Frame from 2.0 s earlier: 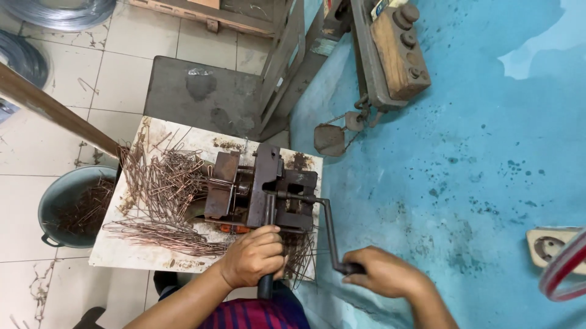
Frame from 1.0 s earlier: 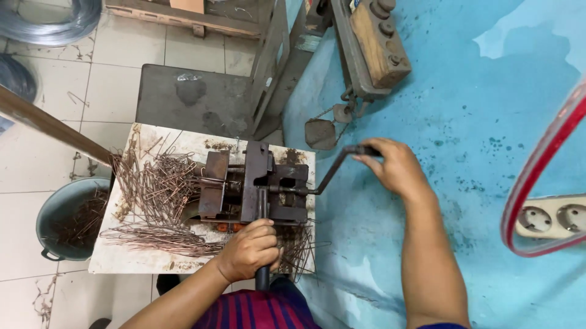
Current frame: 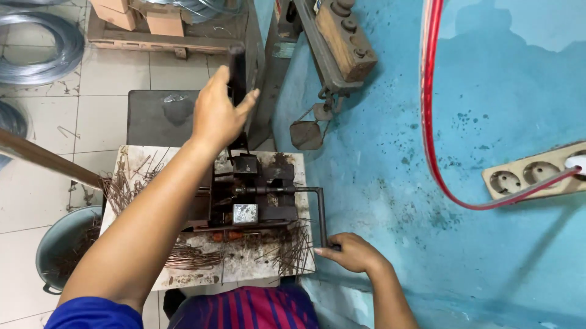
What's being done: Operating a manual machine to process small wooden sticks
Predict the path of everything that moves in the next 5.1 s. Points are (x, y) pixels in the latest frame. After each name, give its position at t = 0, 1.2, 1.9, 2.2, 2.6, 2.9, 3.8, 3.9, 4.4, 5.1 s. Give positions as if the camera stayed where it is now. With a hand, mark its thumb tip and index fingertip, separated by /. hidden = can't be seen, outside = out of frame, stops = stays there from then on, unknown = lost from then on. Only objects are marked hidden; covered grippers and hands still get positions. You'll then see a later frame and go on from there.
metal crank handle: (322, 218) (281, 206) (281, 206) (281, 206) (281, 206) (281, 206) (281, 206) (281, 206) (281, 206) (307, 211)
thin hooked copper-colored stick: hidden hidden hidden hidden (237, 224) (237, 220) (226, 191) (225, 191) (224, 196) hidden
left hand: (255, 92)/(231, 91) (190, 270)/(188, 250) (190, 264)/(185, 242) (262, 261)/(261, 240) (230, 201)/(228, 210) (222, 204)/(224, 211) (212, 212)/(208, 188) (216, 214)/(214, 190) (224, 198)/(220, 192) (209, 204)/(217, 194)
right hand: (314, 250)/(329, 256) (209, 255)/(210, 249) (241, 251)/(246, 245) (258, 242)/(263, 239) (261, 240)/(257, 238) (263, 232)/(265, 230) (262, 189)/(262, 187) (253, 190)/(255, 189) (239, 204)/(239, 207) (302, 215)/(308, 213)

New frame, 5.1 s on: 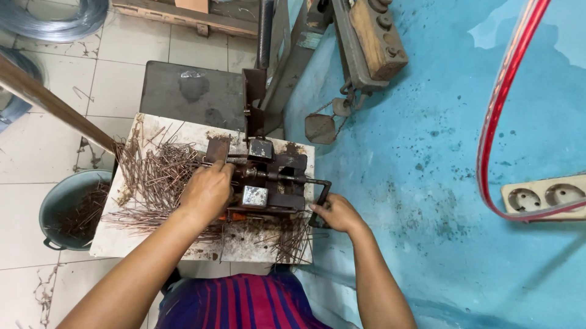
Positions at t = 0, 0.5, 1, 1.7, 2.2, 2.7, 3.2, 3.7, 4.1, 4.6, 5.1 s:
black clamp lever: (262, 69) (262, 69) (262, 69) (266, 68) (260, 199) stops
metal crank handle: (321, 201) (317, 155) (312, 193) (342, 201) (312, 166) (324, 192) (309, 191) (315, 156) (314, 203) (311, 187) (327, 148)
left hand: (222, 182)/(230, 173) (222, 188)/(236, 156) (233, 184)/(236, 150) (293, 53)/(283, 34) (276, 243)/(269, 240) (280, 246)/(266, 245) (282, 241)/(267, 244) (282, 237)/(266, 243) (281, 237)/(266, 243) (283, 236)/(266, 243) (287, 240)/(270, 242)
right hand: (310, 206)/(316, 204) (311, 185)/(319, 148) (304, 221)/(308, 199) (350, 227)/(348, 210) (308, 157)/(308, 152) (354, 222)/(348, 213) (307, 222)/(308, 218) (324, 139)/(328, 131) (332, 250)/(335, 242) (314, 206)/(322, 209) (349, 133)/(356, 128)

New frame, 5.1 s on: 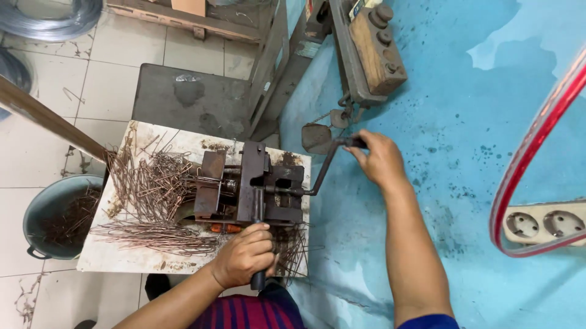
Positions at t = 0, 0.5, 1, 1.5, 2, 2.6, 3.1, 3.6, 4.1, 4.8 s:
black clamp lever: (258, 218) (259, 217) (268, 134) (259, 85) stops
metal crank handle: (325, 167) (309, 205) (333, 245) (322, 234) (311, 212) stops
thin hooked copper-colored stick: hidden hidden hidden hidden hidden hidden hidden (259, 223) (237, 228) (230, 191)
left hand: (282, 260)/(264, 262) (283, 260)/(267, 259) (294, 128)/(272, 117) (255, 117)/(251, 84) (185, 221)/(188, 213) (181, 251)/(178, 238) (193, 252)/(191, 237) (262, 220)/(258, 215) (234, 215)/(228, 221) (223, 217)/(213, 190)
right hand: (346, 149)/(353, 144) (305, 226)/(302, 223) (328, 271)/(334, 264) (300, 264)/(314, 234) (208, 252)/(210, 242) (212, 243)/(209, 238) (261, 243)/(262, 239) (273, 241)/(275, 225) (259, 258)/(260, 245) (262, 193)/(261, 192)

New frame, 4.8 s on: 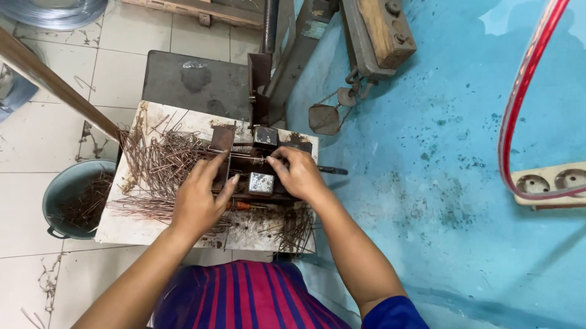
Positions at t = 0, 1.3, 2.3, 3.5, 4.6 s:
black clamp lever: (267, 54) (267, 54) (267, 54) (268, 183) (270, 185)
metal crank handle: (322, 169) (325, 181) (319, 180) (317, 170) (344, 156)
left hand: (235, 179)/(225, 154) (228, 174)/(234, 159) (246, 143)/(241, 114) (291, 216)/(278, 220) (291, 212)/(273, 221)
right hand: (272, 159)/(271, 159) (319, 194)/(324, 188) (303, 218)/(311, 194) (318, 190)/(318, 189) (370, 193)/(368, 184)

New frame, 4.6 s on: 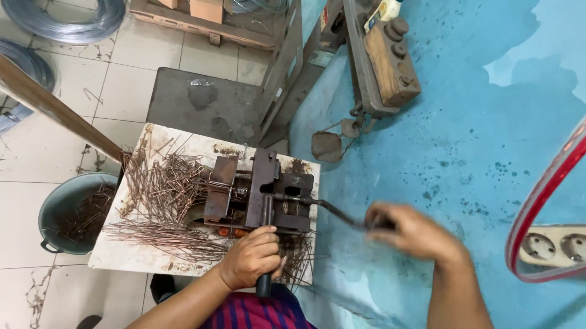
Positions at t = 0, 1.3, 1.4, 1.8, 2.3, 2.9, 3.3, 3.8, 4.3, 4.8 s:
black clamp lever: (267, 224) (266, 224) (265, 223) (272, 203) (275, 99) (273, 92) stops
metal crank handle: (342, 216) (327, 231) (339, 210) (343, 233) (336, 235) (326, 222) stops
left hand: (286, 257)/(268, 266) (286, 255)/(269, 262) (286, 256)/(270, 262) (302, 236)/(280, 244) (285, 108)/(274, 83) (248, 197)/(248, 186) (231, 197)/(231, 202) (200, 205)/(204, 196) (182, 265)/(183, 245) (185, 262)/(187, 244)
right hand: (368, 238)/(366, 228) (330, 280)/(341, 273) (364, 235)/(360, 219) (328, 250)/(352, 264) (314, 245)/(323, 240) (278, 248)/(288, 245) (304, 259)/(312, 265) (225, 261)/(225, 249) (210, 252)/(216, 251) (228, 258)/(232, 252)

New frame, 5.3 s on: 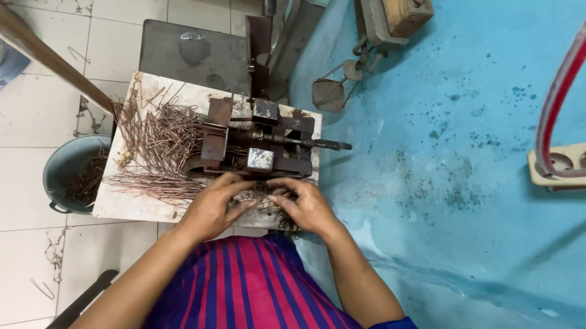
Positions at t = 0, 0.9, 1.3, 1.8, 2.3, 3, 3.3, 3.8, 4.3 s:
metal crank handle: (328, 144) (328, 144) (328, 144) (328, 144) (328, 144) (325, 125) (322, 151) (318, 160) (348, 162)
thin hooked copper-colored stick: hidden (257, 140) (242, 131) hidden hidden hidden hidden hidden hidden
left hand: (250, 205)/(254, 187) (220, 146)/(211, 134) (236, 158)/(230, 128) (239, 143)/(236, 136) (229, 142)/(234, 138) (227, 151)/(236, 121) (228, 156)/(238, 119) (256, 69)/(240, 36) outside
right hand: (271, 198)/(266, 182) (296, 150)/(296, 148) (267, 132)/(267, 133) (254, 151)/(252, 151) (316, 169)/(317, 168) (319, 154)/(323, 122) (315, 165)/(318, 162) (304, 195)/(311, 169) (353, 202)/(350, 189)

